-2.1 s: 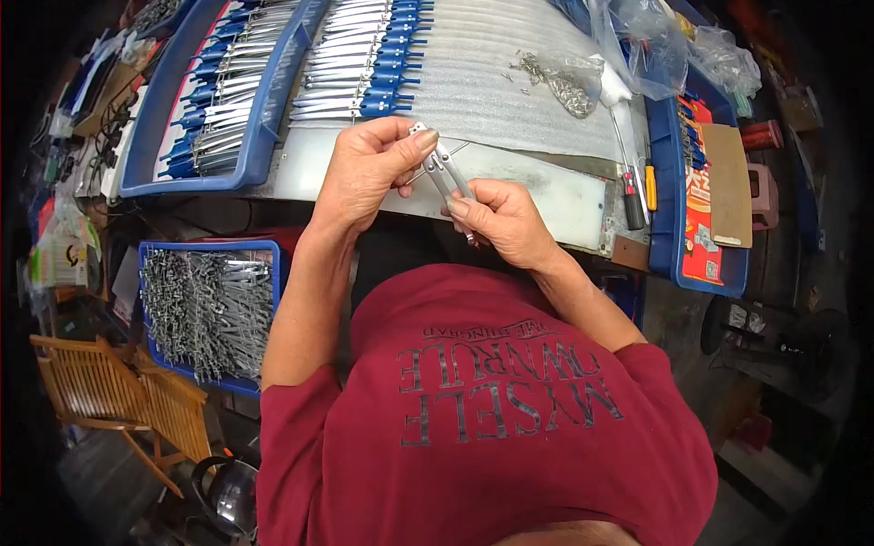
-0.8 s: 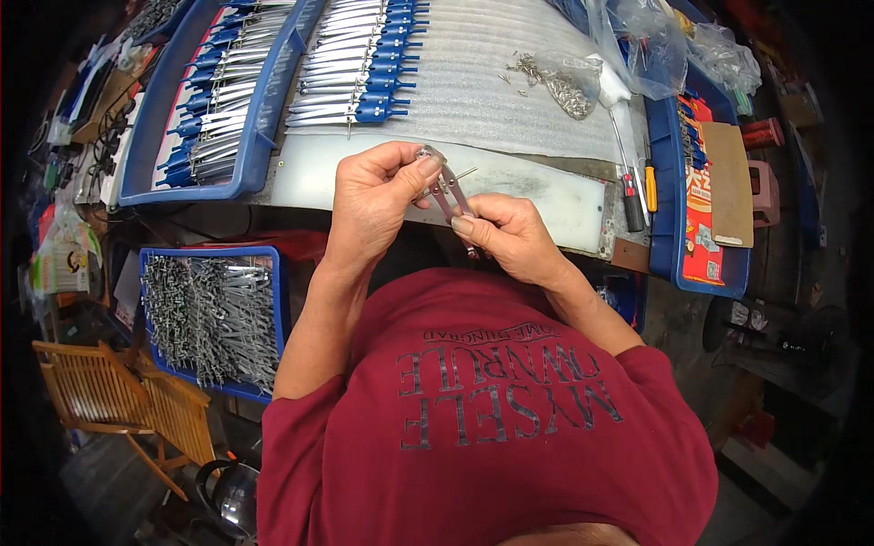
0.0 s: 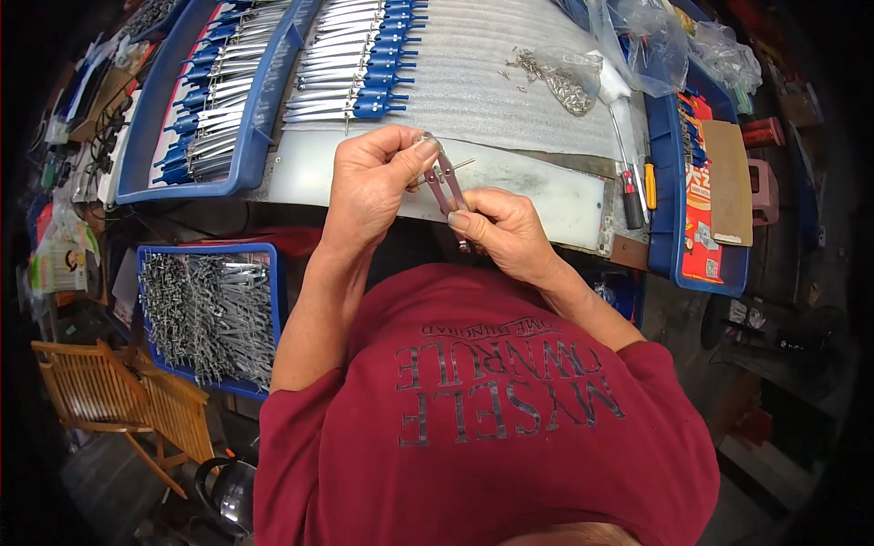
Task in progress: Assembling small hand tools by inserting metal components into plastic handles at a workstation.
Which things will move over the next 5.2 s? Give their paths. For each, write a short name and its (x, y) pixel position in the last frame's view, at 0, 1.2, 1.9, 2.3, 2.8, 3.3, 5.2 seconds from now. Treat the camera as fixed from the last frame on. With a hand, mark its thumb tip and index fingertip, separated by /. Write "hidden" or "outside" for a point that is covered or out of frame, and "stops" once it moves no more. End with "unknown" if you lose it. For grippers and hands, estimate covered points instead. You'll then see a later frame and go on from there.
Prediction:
metal compass leg assembly: (445, 188) (454, 195) (482, 203) (488, 196) (488, 190) (484, 183) (480, 192)
left hand: (433, 143)/(438, 151) (457, 173)/(461, 165) (474, 197)/(481, 188) (478, 200)/(486, 202) (481, 199)/(485, 192) (480, 201)/(484, 195) (477, 205)/(483, 209)
right hand: (451, 221)/(446, 221) (497, 174)/(484, 177) (503, 159)/(503, 161) (513, 157)/(514, 162) (514, 154)/(514, 160) (512, 154)/(507, 159) (501, 179)/(496, 187)

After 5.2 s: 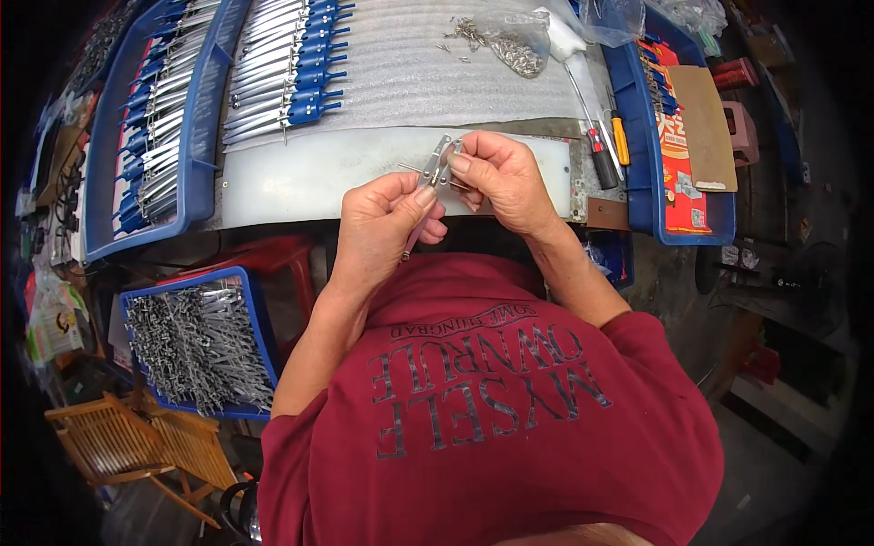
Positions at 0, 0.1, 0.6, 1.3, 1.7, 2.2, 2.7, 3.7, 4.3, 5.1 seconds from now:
metal compass leg assembly: (432, 177) (433, 176) (431, 176) (431, 192) (431, 195) (431, 199) (428, 200) (430, 199) (434, 207) (440, 194)
right hand: (451, 159)/(448, 169) (446, 165)/(448, 182) (448, 164)/(446, 184) (444, 181)/(449, 191) (440, 183)/(447, 193) (439, 188)/(449, 197) (437, 191)/(448, 200) (448, 180)/(448, 194) (454, 149)/(450, 155) (461, 137)/(458, 140)

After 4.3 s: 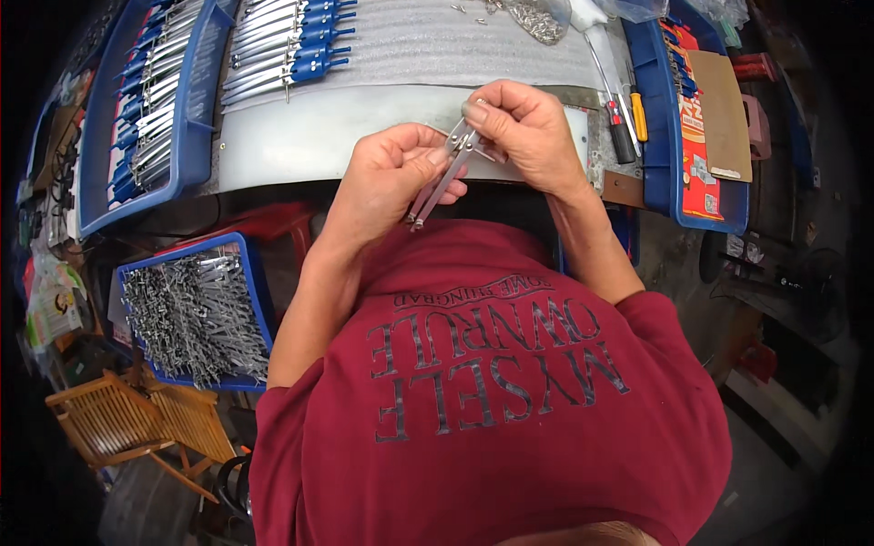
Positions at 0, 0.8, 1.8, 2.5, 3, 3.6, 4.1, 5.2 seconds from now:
metal compass leg assembly: (445, 169) (452, 156) (453, 134) (461, 128) (456, 130) (451, 146) (453, 143) (458, 129)
left hand: (443, 150)/(456, 150) (451, 168)/(457, 156) (439, 156)/(448, 140) (446, 156)/(446, 120) (442, 152)/(440, 125) (434, 174)/(436, 154) (441, 170)/(444, 159) (451, 150)/(445, 126)
right hand: (469, 109)/(464, 115) (477, 97)/(472, 101) (485, 89)/(477, 100) (495, 102)/(489, 117) (493, 107)/(484, 114) (488, 114)/(480, 118) (483, 114)/(480, 110) (487, 101)/(488, 115)

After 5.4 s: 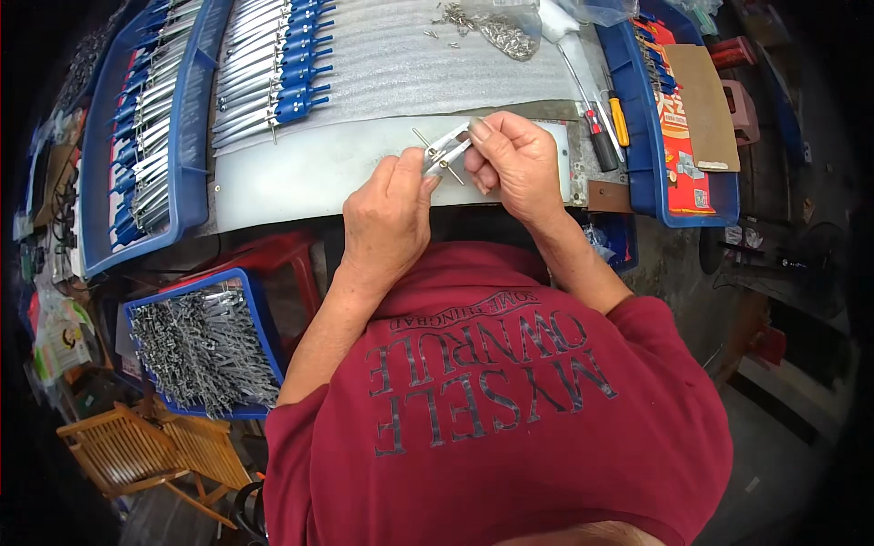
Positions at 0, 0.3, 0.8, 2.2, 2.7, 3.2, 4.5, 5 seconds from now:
right hand: (475, 126)/(464, 141) (491, 125)/(470, 141) (447, 163)/(443, 161) (457, 167)/(457, 161) (471, 147)/(471, 156) (471, 143)/(477, 161) (491, 130)/(474, 150) (467, 143)/(470, 160)

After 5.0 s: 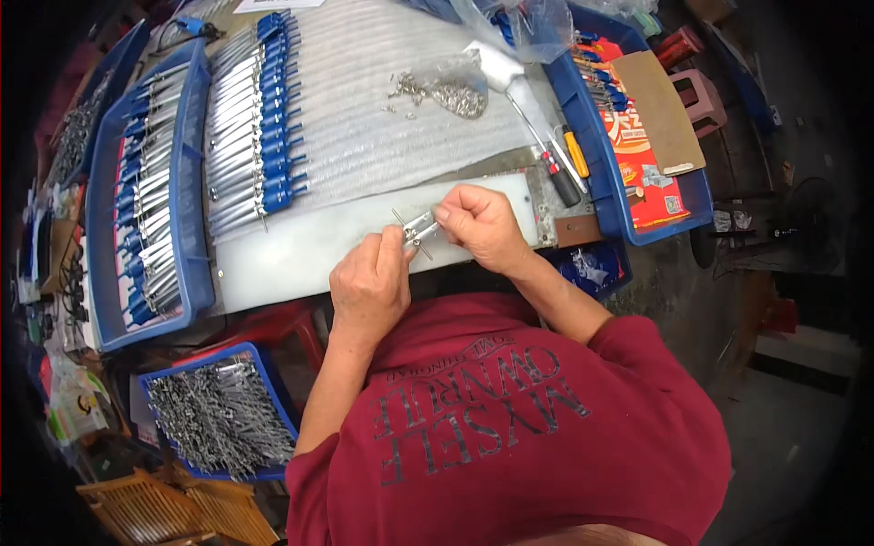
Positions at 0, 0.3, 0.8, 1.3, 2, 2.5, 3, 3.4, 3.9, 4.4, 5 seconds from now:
metal compass leg assembly: (414, 233) (403, 208) (398, 210) (400, 213) (401, 209) (396, 204) (401, 218) (416, 234) (420, 241) (424, 248) (426, 264)
blue plastic handle: hidden hidden hidden hidden (505, 18) (486, 78) (465, 178) (477, 203) (478, 214) (462, 232) (454, 255)
left hand: (404, 248)/(398, 228) (392, 228)/(388, 212) (387, 230)/(383, 213) (391, 233)/(383, 213) (389, 230)/(384, 214) (387, 227)/(381, 206) (390, 236)/(382, 217) (404, 251)/(397, 231) (409, 258)/(403, 239) (417, 266)/(410, 244) (422, 278)/(415, 256)
right hand: (436, 208)/(441, 222) (465, 138)/(466, 149) (507, 25)/(504, 23) (489, 33)/(487, 26) (501, 21)/(507, 14) (489, 94)/(479, 63) (471, 189)/(458, 170) (482, 179)/(462, 190) (480, 191)/(464, 206) (460, 212)/(448, 225) (451, 243)/(441, 249)

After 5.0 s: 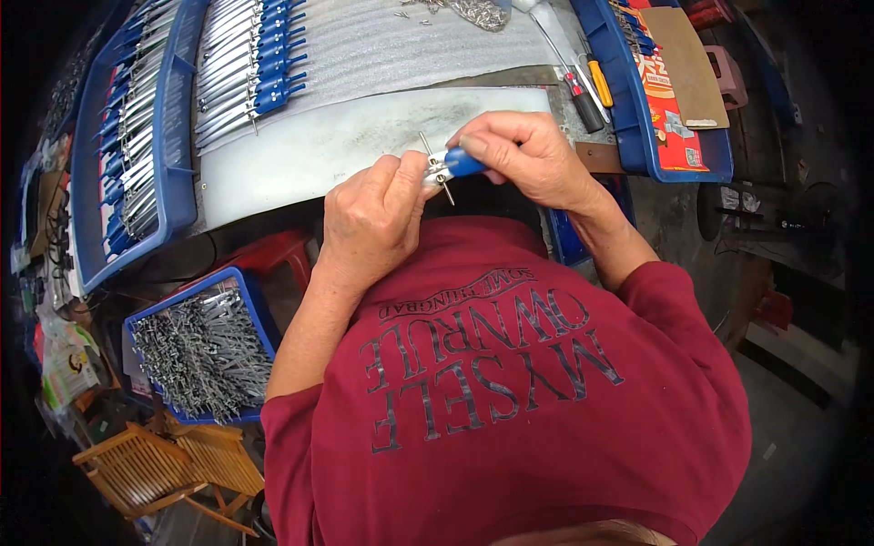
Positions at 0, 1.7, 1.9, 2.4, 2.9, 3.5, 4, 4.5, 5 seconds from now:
metal compass leg assembly: (433, 171) (426, 161) (425, 159) (424, 161) (425, 162) (427, 162) (426, 161) (422, 156) (414, 142)
blue plastic handle: (466, 161) (459, 144) (456, 144) (457, 142) (458, 144) (458, 146) (458, 146) (453, 140) (445, 125)
left hand: (427, 188)/(421, 159) (421, 180)/(411, 151) (420, 177)/(410, 151) (420, 177)/(409, 153) (421, 180)/(410, 157) (422, 179)/(412, 153) (421, 181)/(412, 153) (418, 174)/(408, 149) (408, 159)/(401, 137)
right hand: (464, 146)/(451, 155) (468, 166)/(453, 128) (464, 163)/(453, 126) (465, 164)/(450, 126) (468, 166)/(454, 127) (466, 165)/(452, 129) (463, 169)/(450, 130) (466, 166)/(449, 112) (492, 96)/(481, 73)

